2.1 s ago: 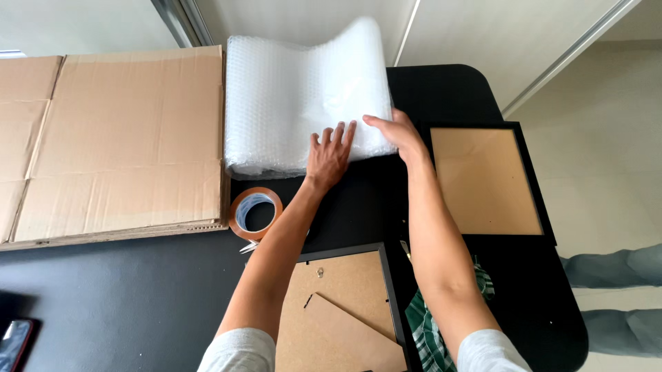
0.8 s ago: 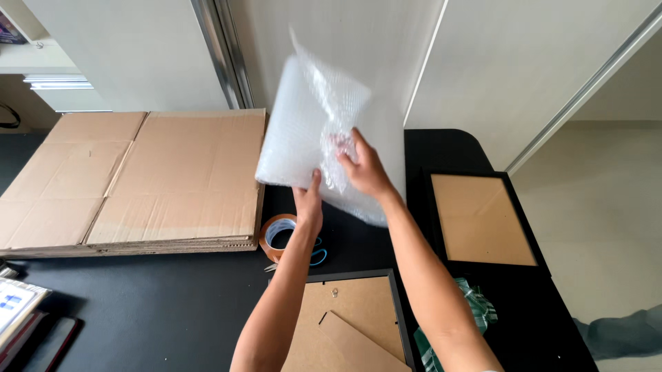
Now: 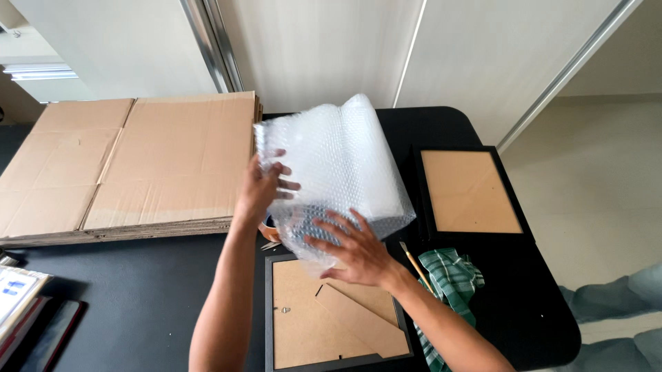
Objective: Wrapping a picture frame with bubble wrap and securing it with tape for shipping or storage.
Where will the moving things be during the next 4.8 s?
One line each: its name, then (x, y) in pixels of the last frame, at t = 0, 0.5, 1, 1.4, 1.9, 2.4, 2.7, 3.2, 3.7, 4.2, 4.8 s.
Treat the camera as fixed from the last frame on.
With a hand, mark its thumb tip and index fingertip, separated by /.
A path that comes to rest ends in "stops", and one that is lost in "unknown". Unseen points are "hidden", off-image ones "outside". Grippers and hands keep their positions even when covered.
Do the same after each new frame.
bubble wrap roll: (333, 174) (305, 189) (317, 193) (315, 192) (304, 182) (298, 172) (291, 170) (296, 170) (275, 182) (257, 198) (276, 201)
blue-handled scissors: (275, 245) (275, 245) (275, 245) hidden hidden hidden (301, 240) (310, 249) (358, 274) (376, 231) (387, 235)
left hand: (278, 164)/(279, 151) (237, 209)/(205, 194) (249, 206)/(241, 195) (248, 195)/(218, 171) (226, 171)/(218, 157) (212, 174)/(205, 163) (202, 170)/(195, 157) (214, 172)/(203, 160) (175, 210)/(168, 207) (143, 249)/(139, 239) (192, 259)/(193, 260)
right hand: (317, 274)/(301, 237) (345, 235)/(334, 231) (352, 258)/(342, 249) (365, 239)/(362, 235) (302, 292)/(300, 281) (301, 232)/(301, 226) (309, 238)/(308, 230) (315, 255)/(323, 247) (375, 290)/(370, 277) (379, 241)/(383, 232) (402, 248)/(402, 238)

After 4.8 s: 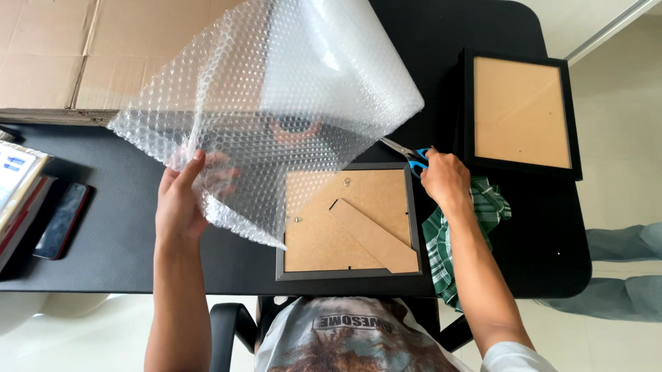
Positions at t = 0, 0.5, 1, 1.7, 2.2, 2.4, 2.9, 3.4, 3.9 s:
bubble wrap roll: (295, 98) (301, 105) (330, 115) (368, 147) (365, 144) (368, 132) (379, 73) (378, 40) (368, 31)
blue-handled scissors: (411, 155) (426, 160) (434, 163) (444, 167) stops
left hand: (197, 155)/(199, 156) (237, 173)/(234, 165) (282, 190)/(284, 184) (304, 263)/(296, 266) (269, 236)/(264, 246) (276, 200)/(270, 204) (342, 90)/(330, 85) (356, 97)/(344, 95) (349, 97)/(340, 96)
right hand: (428, 170)/(429, 160) (408, 166)/(423, 154) (408, 130)/(415, 101) (414, 213)/(459, 169) (403, 214)/(413, 179) (406, 159)/(413, 151) (421, 81)/(416, 103) (405, 62)/(438, 98) (387, 50)/(416, 83)

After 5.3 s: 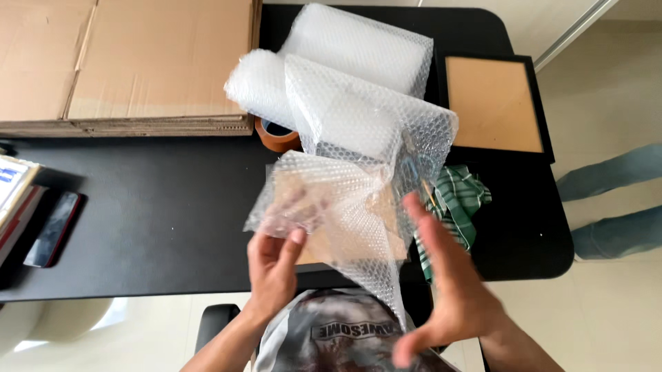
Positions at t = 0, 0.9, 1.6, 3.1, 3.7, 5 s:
bubble wrap roll: (346, 124) (360, 124) (351, 123) (336, 143) (333, 143) (333, 159)
dark picture frame with stand: (336, 217) (346, 207) (336, 210) (327, 251) (328, 257) (323, 243)
left hand: (301, 230)/(303, 198) (284, 216)/(270, 211) (295, 209)/(280, 218) (262, 246)/(263, 247) (256, 258)/(248, 250) (284, 326)/(281, 334)
right hand: (402, 368)/(422, 221) (431, 168)/(446, 166) (415, 206)/(420, 195) (394, 275)/(396, 253) (387, 266)/(390, 251) (403, 263)/(401, 252)

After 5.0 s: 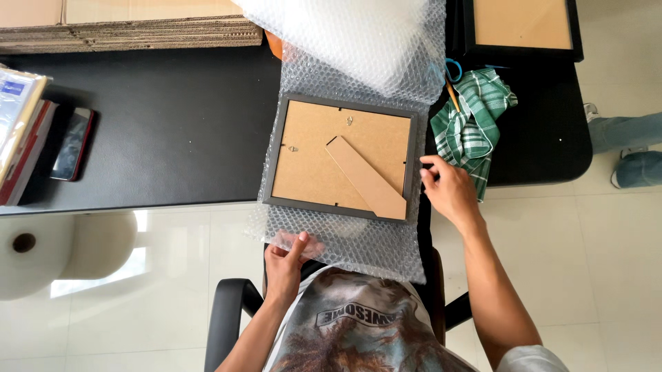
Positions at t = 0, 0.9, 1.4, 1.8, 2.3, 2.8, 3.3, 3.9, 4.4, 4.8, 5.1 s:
bubble wrap roll: (357, 52) (357, 54) (355, 39) (359, 31) (361, 38) (355, 26) (357, 30) (361, 38) (361, 2) (362, 5) (358, 13)
dark picture frame with stand: (342, 158) (344, 155) (348, 154) (353, 158) (359, 180) (364, 158) (362, 159) (364, 155) (363, 151) (362, 121) (357, 138)
left hand: (308, 233)/(305, 241) (294, 200)/(306, 189) (295, 201)/(304, 187) (285, 184)/(298, 173) (296, 146)/(304, 127) (320, 99)/(312, 87) (317, 106)/(306, 96) (321, 214)/(330, 207) (309, 197)/(312, 185) (291, 133)/(286, 123) (288, 118)/(266, 82)
right hand: (424, 173)/(422, 163) (392, 198)/(411, 177) (397, 199)/(383, 184) (421, 183)/(404, 172) (425, 156)/(419, 133) (416, 113)/(407, 104) (401, 124)/(402, 98) (403, 217)/(389, 198) (412, 200)/(407, 188) (436, 147)/(428, 135) (449, 133)/(437, 113)

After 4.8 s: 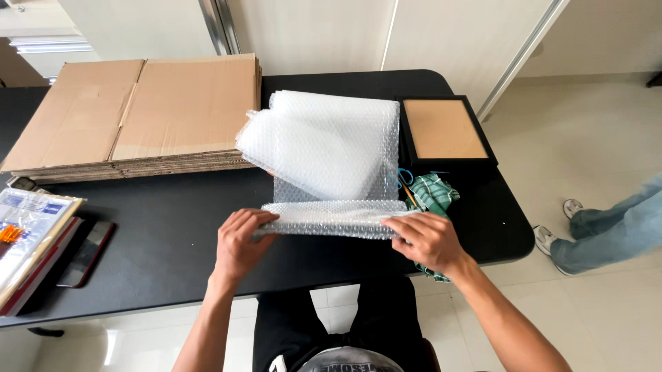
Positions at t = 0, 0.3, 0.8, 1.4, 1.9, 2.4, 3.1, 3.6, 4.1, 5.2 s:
bubble wrap roll: (326, 147) (322, 151) (320, 150) (319, 153) (319, 155) (310, 150) (305, 143) (301, 132) (309, 147) (309, 147)
dark picture frame with stand: (336, 219) (332, 231) (336, 240) (333, 252) (334, 252) (332, 249) (348, 242) (344, 248) (347, 256) (381, 234)
left hand: (281, 230)/(277, 222) (279, 219)/(263, 195) (295, 190)/(284, 182) (293, 206)/(269, 203) (277, 183)/(270, 189) (265, 176)/(265, 163) (227, 94)/(230, 89) (294, 191)/(304, 170) (253, 215)/(270, 196) (299, 231)/(313, 236)
right hand: (392, 234)/(384, 225) (397, 222)/(387, 209) (380, 201)/(375, 191) (363, 212)/(367, 200) (368, 209)/(398, 188) (369, 197)/(381, 178) (370, 190)/(378, 181) (372, 196)/(377, 183) (373, 199)/(376, 183) (399, 207)/(381, 201)

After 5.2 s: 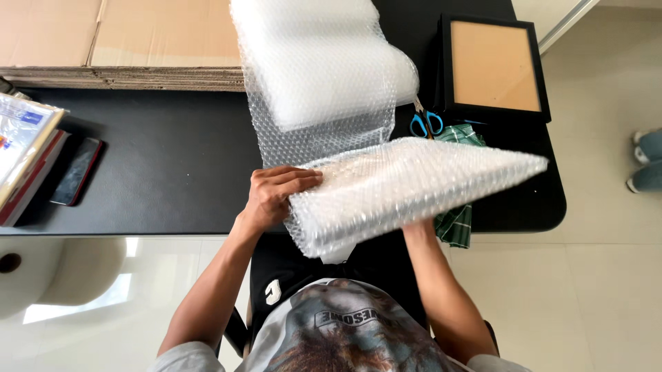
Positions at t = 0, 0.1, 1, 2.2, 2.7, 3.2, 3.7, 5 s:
bubble wrap roll: (323, 72) (323, 72) (316, 36) (331, 76) (331, 76) (331, 76) (326, 79) (331, 75)
dark picture frame with stand: (398, 191) (407, 166) (366, 130) (337, 190) (332, 199) stops
blue-handled scissors: (423, 118) (423, 118) (423, 118) (423, 118) (423, 118) (423, 122) (448, 133) (443, 127)
left hand: (301, 181)/(318, 186) (306, 172)/(317, 180) (244, 134)/(254, 131) (298, 195)/(287, 184) (276, 164)/(261, 178) (272, 158)/(248, 144) (275, 120)/(258, 129) (286, 53)/(283, 61)
right hand: (424, 158)/(403, 148) (432, 168)/(409, 150) (409, 162)/(394, 157) (388, 150)/(396, 155) (387, 158)/(403, 165) (421, 133)/(438, 117) (455, 150)/(461, 138) (454, 150)/(454, 126)

